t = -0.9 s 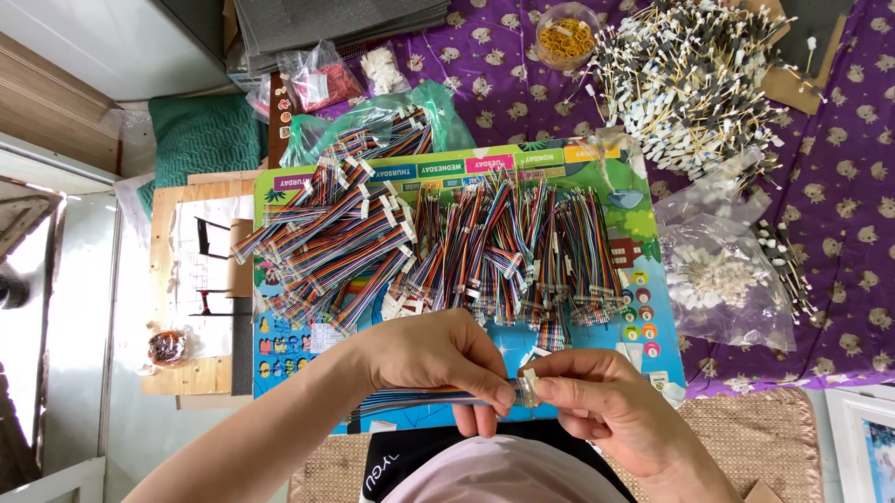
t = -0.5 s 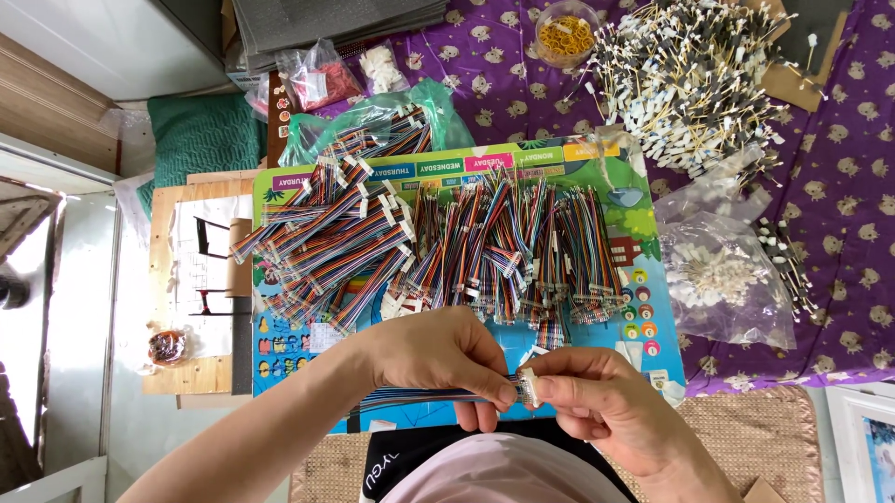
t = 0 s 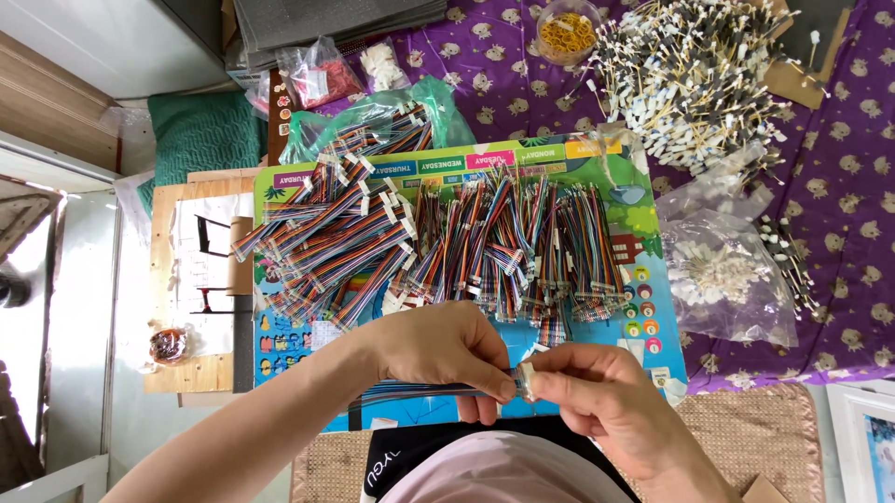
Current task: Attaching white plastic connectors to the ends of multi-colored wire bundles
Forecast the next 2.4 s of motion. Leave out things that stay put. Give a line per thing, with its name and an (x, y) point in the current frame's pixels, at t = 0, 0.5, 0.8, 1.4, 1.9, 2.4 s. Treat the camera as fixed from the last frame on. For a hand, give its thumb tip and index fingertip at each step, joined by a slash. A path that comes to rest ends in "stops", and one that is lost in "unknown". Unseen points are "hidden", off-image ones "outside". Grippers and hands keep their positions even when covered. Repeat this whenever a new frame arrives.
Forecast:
white plastic connector: (526, 381) (520, 364) (518, 375) (516, 386) (525, 375) (531, 373)
left hand: (514, 396)/(499, 407) (510, 384)/(486, 406) (502, 383)/(497, 406) (507, 393)/(493, 419) (510, 360)/(496, 402) (507, 355)/(455, 373)
right hand: (534, 384)/(529, 374) (522, 372)/(524, 368) (518, 380)/(517, 378) (517, 391)/(514, 386) (528, 379)/(520, 368) (537, 377)/(530, 360)

